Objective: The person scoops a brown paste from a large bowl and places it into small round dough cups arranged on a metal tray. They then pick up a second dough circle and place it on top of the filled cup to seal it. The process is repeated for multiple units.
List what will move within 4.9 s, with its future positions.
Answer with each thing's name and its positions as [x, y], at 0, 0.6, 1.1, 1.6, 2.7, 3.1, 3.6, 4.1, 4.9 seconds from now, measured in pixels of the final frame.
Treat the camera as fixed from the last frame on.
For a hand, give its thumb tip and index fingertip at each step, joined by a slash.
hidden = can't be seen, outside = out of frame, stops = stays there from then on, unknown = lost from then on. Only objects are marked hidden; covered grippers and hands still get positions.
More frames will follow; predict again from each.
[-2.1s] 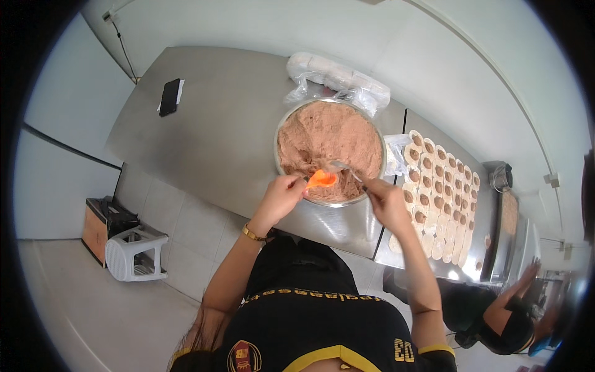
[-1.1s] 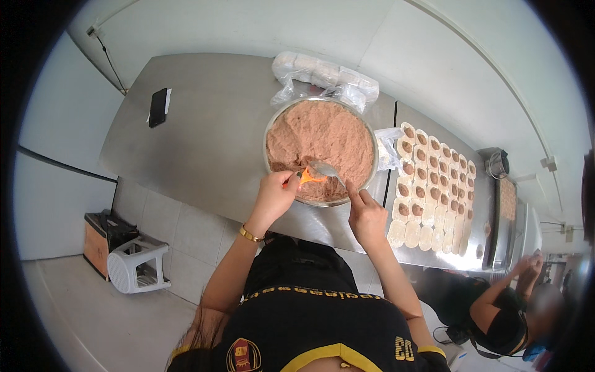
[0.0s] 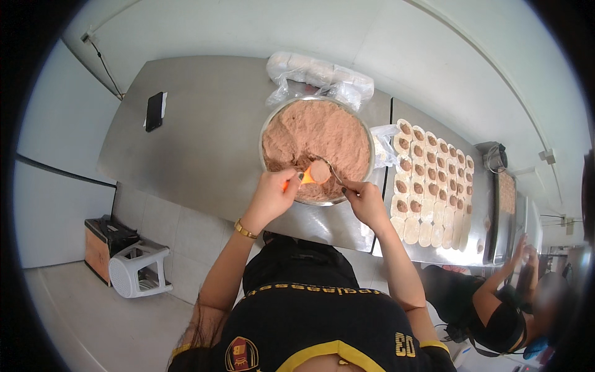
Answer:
orange measuring scoop: [309, 177] [305, 165] [298, 165] [300, 162] [301, 168] [310, 164] [290, 170] [288, 171] [271, 169]
metal spoon: [337, 179] [331, 173] [334, 176] [331, 170] [336, 170] [342, 182] [458, 215] [455, 208] [340, 149]
left hand: [298, 176]/[292, 182] [294, 162]/[294, 175] [286, 166]/[286, 180] [290, 165]/[285, 171] [291, 170]/[285, 175] [301, 173]/[294, 177] [279, 175]/[273, 178] [279, 171]/[272, 176] [261, 170]/[254, 179]
right hand: [347, 190]/[344, 184] [349, 201]/[343, 175] [347, 192]/[342, 182] [346, 196]/[341, 180] [355, 195]/[352, 173] [353, 193]/[349, 193] [455, 228]/[455, 222] [449, 223]/[448, 216] [360, 162]/[352, 152]

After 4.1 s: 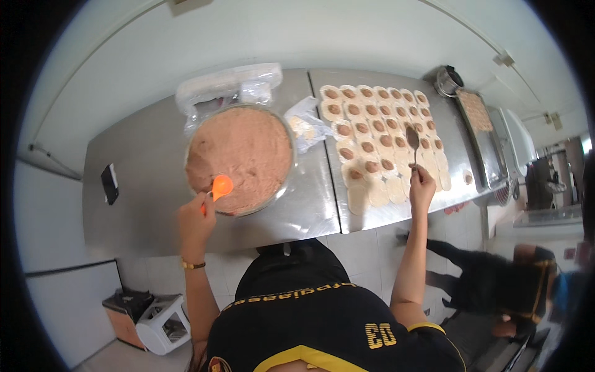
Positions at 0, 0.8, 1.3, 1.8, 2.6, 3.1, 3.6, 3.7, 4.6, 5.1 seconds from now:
orange measuring scoop: [218, 192] [202, 197] [223, 201] [226, 201] [234, 197] [233, 198] [230, 199] [228, 198] [226, 191] [227, 182]
metal spoon: [415, 153] [255, 150] [253, 192] [261, 194] [256, 196] [258, 195] [258, 193] [263, 194] [259, 188] [258, 176]
left hand: [209, 196]/[206, 202] [194, 201]/[193, 211] [214, 202]/[214, 212] [217, 200]/[220, 211] [224, 196]/[230, 207] [224, 199]/[230, 209] [221, 200]/[227, 212] [219, 201]/[225, 211] [217, 193]/[222, 206] [219, 185]/[219, 193]
right hand: [414, 171]/[410, 164] [277, 153]/[267, 146] [278, 210]/[267, 191] [288, 214]/[272, 196] [278, 224]/[266, 199] [282, 218]/[266, 194] [281, 219]/[270, 196] [278, 204]/[268, 192] [276, 203]/[266, 186] [283, 198]/[274, 181]

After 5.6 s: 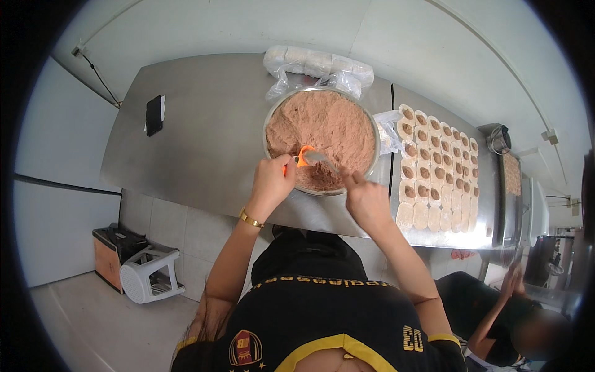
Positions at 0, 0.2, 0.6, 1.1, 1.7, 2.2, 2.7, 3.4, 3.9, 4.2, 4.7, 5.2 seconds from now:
orange measuring scoop: [301, 159] [302, 159] [311, 156] [300, 152] [288, 157] [296, 159] [272, 156] [274, 170] [296, 171] [301, 171] [307, 171] [308, 171]
metal spoon: [333, 165] [331, 165] [341, 170] [349, 181] [457, 212] [385, 135] [335, 123] [319, 140] [325, 172] [334, 171] [331, 176] [330, 177]
left hand: [293, 160]/[288, 168] [294, 159]/[288, 168] [305, 167]/[298, 171] [292, 157]/[287, 161] [280, 159]/[272, 166] [286, 162]/[280, 165] [263, 157]/[258, 167] [264, 172]/[259, 183] [286, 170]/[286, 181] [293, 168]/[292, 180] [297, 169]/[298, 182] [299, 169]/[298, 180]
right hand: [354, 188]/[345, 168] [355, 187]/[345, 167] [358, 179]/[351, 176] [360, 195]/[354, 193] [451, 224]/[452, 223] [402, 159]/[395, 148] [356, 134]/[351, 127] [338, 148]/[339, 146] [344, 200]/[337, 176] [351, 198]/[345, 173] [346, 205]/[341, 179] [343, 210]/[340, 182]

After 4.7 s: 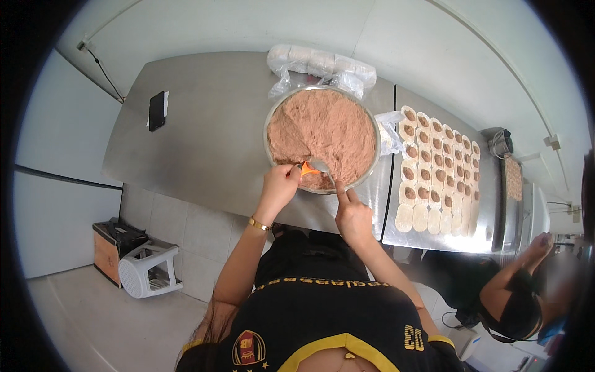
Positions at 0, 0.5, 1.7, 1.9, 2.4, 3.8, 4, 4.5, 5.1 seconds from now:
orange measuring scoop: [306, 169] [307, 170] [311, 170] [308, 167] [308, 164] [309, 154] [308, 156] [321, 156] [316, 144]
metal spoon: [330, 175] [329, 176] [333, 174] [335, 170] [347, 162] [339, 160] [342, 160] [349, 174] [369, 190]
left hand: [296, 168]/[297, 180] [298, 167]/[298, 179] [304, 167]/[299, 176] [299, 166]/[296, 177] [300, 164]/[294, 171] [299, 159]/[294, 163] [298, 158]/[293, 163] [311, 166]/[304, 170] [305, 154]/[300, 157]
right hand: [345, 205]/[340, 179] [342, 209]/[339, 181] [343, 209]/[344, 183] [343, 202]/[344, 179] [359, 188]/[355, 171] [353, 191]/[348, 173] [357, 191]/[351, 170] [362, 183]/[357, 179] [381, 206]/[374, 203]

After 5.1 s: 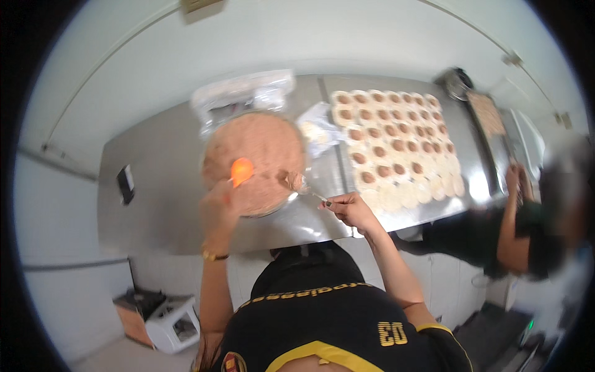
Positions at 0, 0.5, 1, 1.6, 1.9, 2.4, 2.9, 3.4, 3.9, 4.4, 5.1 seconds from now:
orange measuring scoop: [239, 174] [231, 188] [241, 194] [214, 192] [215, 191] [218, 192] [234, 190] [240, 190] [245, 191] [244, 191] [251, 193]
metal spoon: [314, 193] [439, 179] [419, 144] [265, 136] [227, 124] [251, 162] [264, 184] [272, 188] [267, 190] [265, 189] [274, 186]
left hand: [232, 187]/[229, 191] [222, 194]/[219, 202] [231, 200]/[230, 204] [206, 197]/[206, 209] [206, 194]/[209, 207] [210, 195]/[213, 206] [226, 190]/[227, 199] [232, 192]/[236, 200] [236, 190]/[238, 200] [234, 192]/[239, 202] [244, 197]/[242, 201]
right hand: [331, 205]/[324, 204] [439, 189]/[439, 187] [414, 161]/[408, 155] [284, 141]/[278, 138] [241, 129]/[241, 126] [277, 161]/[267, 158] [292, 196]/[278, 180] [292, 206]/[279, 188] [289, 214]/[277, 189] [286, 214]/[276, 190] [287, 197]/[280, 188]

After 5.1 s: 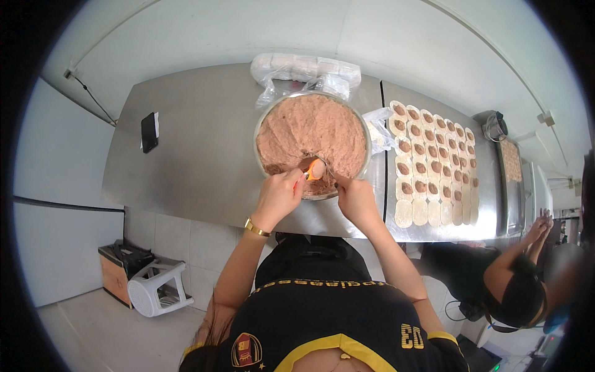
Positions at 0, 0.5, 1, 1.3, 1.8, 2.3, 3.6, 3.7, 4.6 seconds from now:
orange measuring scoop: [310, 174] [302, 166] [297, 167] [308, 174] [303, 160] [304, 164] [297, 166] stops
metal spoon: [331, 173] [324, 169] [329, 169] [329, 168] [333, 163] [338, 161] [468, 204] [470, 204] [420, 142]
left hand: [301, 176]/[296, 179] [293, 163]/[293, 175] [287, 167]/[288, 181] [299, 173]/[292, 177] [295, 163]/[290, 169] [297, 167]/[291, 173] [290, 168]/[281, 177] [290, 168]/[281, 177] [290, 167]/[284, 172]
right hand: [343, 186]/[336, 176] [338, 201]/[336, 170] [343, 190]/[335, 173] [342, 184]/[334, 173] [349, 188]/[343, 173] [358, 181]/[347, 163] [463, 212]/[462, 207] [465, 212]/[466, 207] [427, 168]/[421, 158]

